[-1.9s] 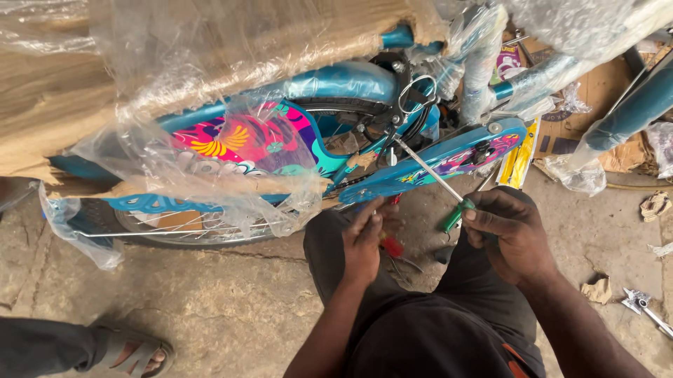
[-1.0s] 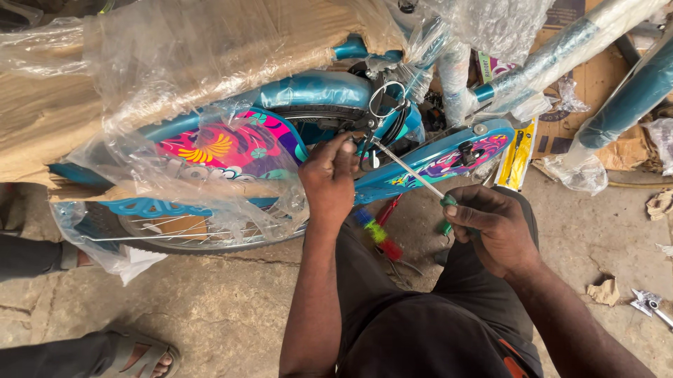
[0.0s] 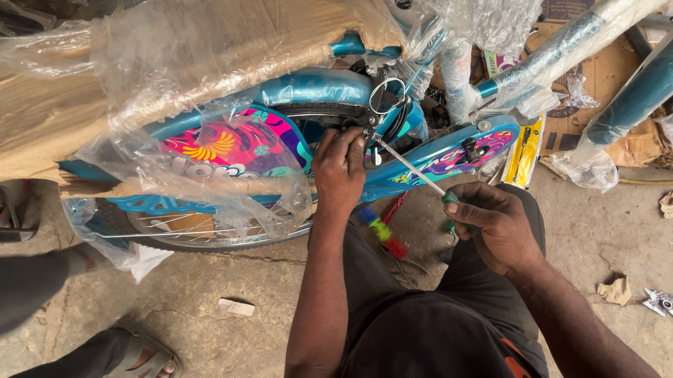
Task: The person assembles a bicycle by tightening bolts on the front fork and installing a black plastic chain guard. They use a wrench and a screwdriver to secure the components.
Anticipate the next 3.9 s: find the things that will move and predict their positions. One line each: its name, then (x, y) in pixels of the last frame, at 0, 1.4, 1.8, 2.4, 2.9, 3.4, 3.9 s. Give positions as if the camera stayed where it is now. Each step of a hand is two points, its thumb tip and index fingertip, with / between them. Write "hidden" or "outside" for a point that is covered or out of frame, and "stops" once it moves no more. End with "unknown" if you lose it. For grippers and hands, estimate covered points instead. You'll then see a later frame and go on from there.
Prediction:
green-handled screwdriver: (435, 189) (431, 182) (427, 185) (426, 187) (424, 186) (429, 176) (422, 183)
left hand: (360, 137)/(360, 130) (382, 137)/(360, 129) (383, 130)/(359, 128) (386, 134)/(360, 128) stops
right hand: (453, 206)/(449, 197) (442, 211)/(448, 192) (449, 189)/(461, 180) (455, 194)/(451, 194) (444, 219)/(436, 193) (446, 207)/(443, 182) (454, 214)/(437, 184)

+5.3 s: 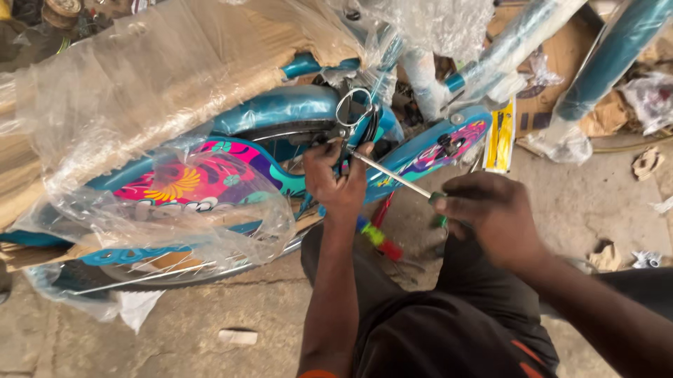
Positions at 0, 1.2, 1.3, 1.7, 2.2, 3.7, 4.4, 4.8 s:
right hand: (445, 204)/(447, 196) (447, 197)/(445, 188) (448, 194)/(447, 183) (438, 204)/(431, 186) (456, 210)/(438, 188) (444, 206)/(438, 186) (444, 206)/(434, 188) (439, 209)/(427, 192)

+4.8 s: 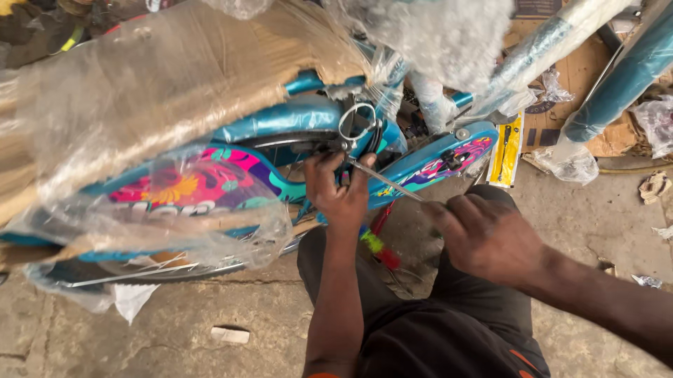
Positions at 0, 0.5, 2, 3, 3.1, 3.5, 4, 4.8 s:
green-handled screwdriver: (416, 197) (424, 189) (427, 199) (420, 199) (423, 195) (418, 193) (422, 237) hidden
left hand: (374, 154)/(346, 152) (371, 147)/(343, 148) (375, 153)/(345, 153) (370, 153)/(343, 151) (371, 155)/(343, 151) (365, 151)/(337, 152) (353, 166)/(342, 166) (360, 181)/(345, 169)
right hand: (443, 223)/(431, 205) (446, 221)/(438, 203) (448, 218)/(444, 195) (444, 226)/(436, 209) (456, 223)/(442, 201) (452, 199)/(440, 193) (436, 246)/(429, 236) (395, 254)/(388, 247)

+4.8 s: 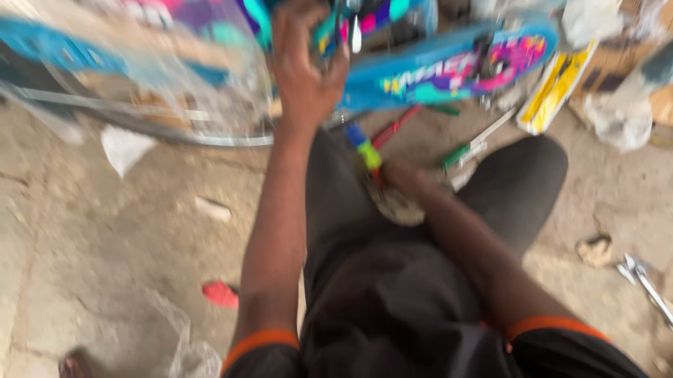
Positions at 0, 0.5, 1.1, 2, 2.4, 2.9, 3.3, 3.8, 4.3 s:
silver metal pliers: hidden hidden (384, 186) (393, 36) (382, 40) (379, 71) outside outside (314, 113)
left hand: (342, 47)/(323, 19) (366, 25)/outside (353, 29)/outside (340, 27)/(327, 20) (339, 29)/(327, 20) (333, 22)/(319, 5) (357, 22)/outside (352, 21)/outside (389, 62)/(367, 31)
right hand: (384, 176)/(379, 167) (381, 190)/(385, 170) (377, 180)/(370, 176) (406, 103)/(402, 13) (412, 103)/(402, 15) (400, 130)/(398, 46) (492, 32)/outside (461, 67)/outside (316, 147)/(307, 141)

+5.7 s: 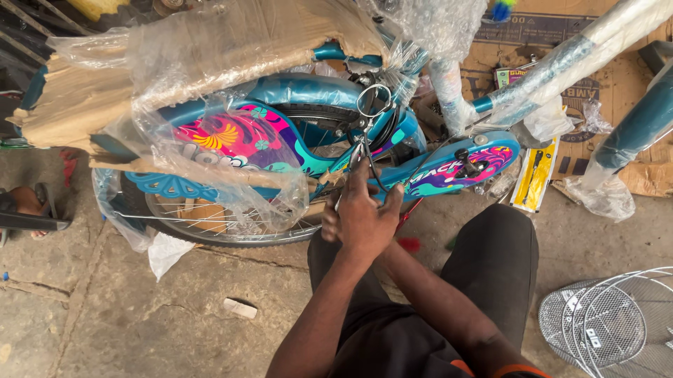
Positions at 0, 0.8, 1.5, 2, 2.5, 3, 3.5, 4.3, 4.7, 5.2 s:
silver metal pliers: (363, 163) (343, 161) (342, 168) (355, 159) (364, 239) (385, 223) (373, 280) (350, 163) stops
left hand: (401, 187)/(367, 159) (350, 175)/(339, 158) (348, 162)/(339, 149) (367, 169)/(349, 155) (356, 142)/(349, 142) (363, 164)/(357, 160) (375, 188)/(362, 178) (423, 200)/(412, 189) (414, 189)/(368, 176) (416, 195)/(372, 184)
right hand: (371, 196)/(341, 207) (321, 201)/(322, 181) (318, 191)/(321, 177) (349, 208)/(341, 190) (369, 266)/(360, 257) (389, 259)/(369, 230) (367, 275)/(361, 269) (333, 198)/(333, 184) (340, 195)/(346, 182) (338, 193)/(333, 185)

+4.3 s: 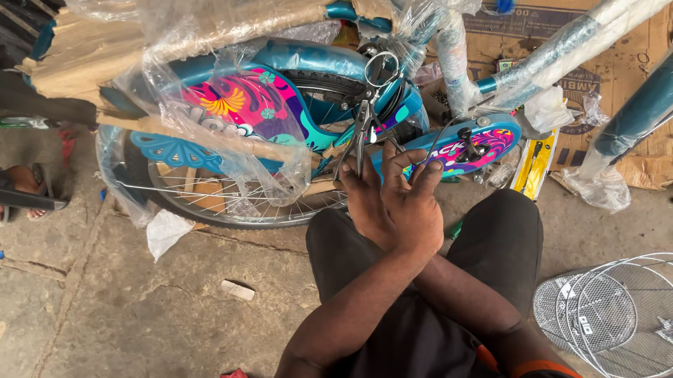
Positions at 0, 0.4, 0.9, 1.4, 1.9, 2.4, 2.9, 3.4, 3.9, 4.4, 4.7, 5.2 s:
silver metal pliers: (360, 136) (359, 133) (360, 135) (365, 134) (363, 147) (347, 234) (374, 225) (392, 216) (408, 201) (402, 136) (404, 130) (399, 129)
left hand: (433, 170)/(422, 160) (426, 156)/(380, 143) (426, 166)/(382, 155) (411, 167)/(393, 151) (357, 133)/(350, 118) (381, 113)/(367, 114) (377, 121)/(360, 108) (366, 128)/(362, 118) (371, 112)/(365, 103) (360, 115)/(353, 103) (362, 120)/(353, 103) (364, 122)/(355, 107)
right hand: (342, 171)/(341, 157) (349, 166)/(356, 154) (347, 166)/(341, 158) (335, 165)/(334, 161) (357, 184)/(338, 172) (349, 247)/(345, 246) (383, 243)/(374, 241) (399, 235)/(387, 228) (412, 223)/(399, 219) (430, 142)/(403, 141) (438, 132)/(414, 139) (423, 136)/(408, 140)

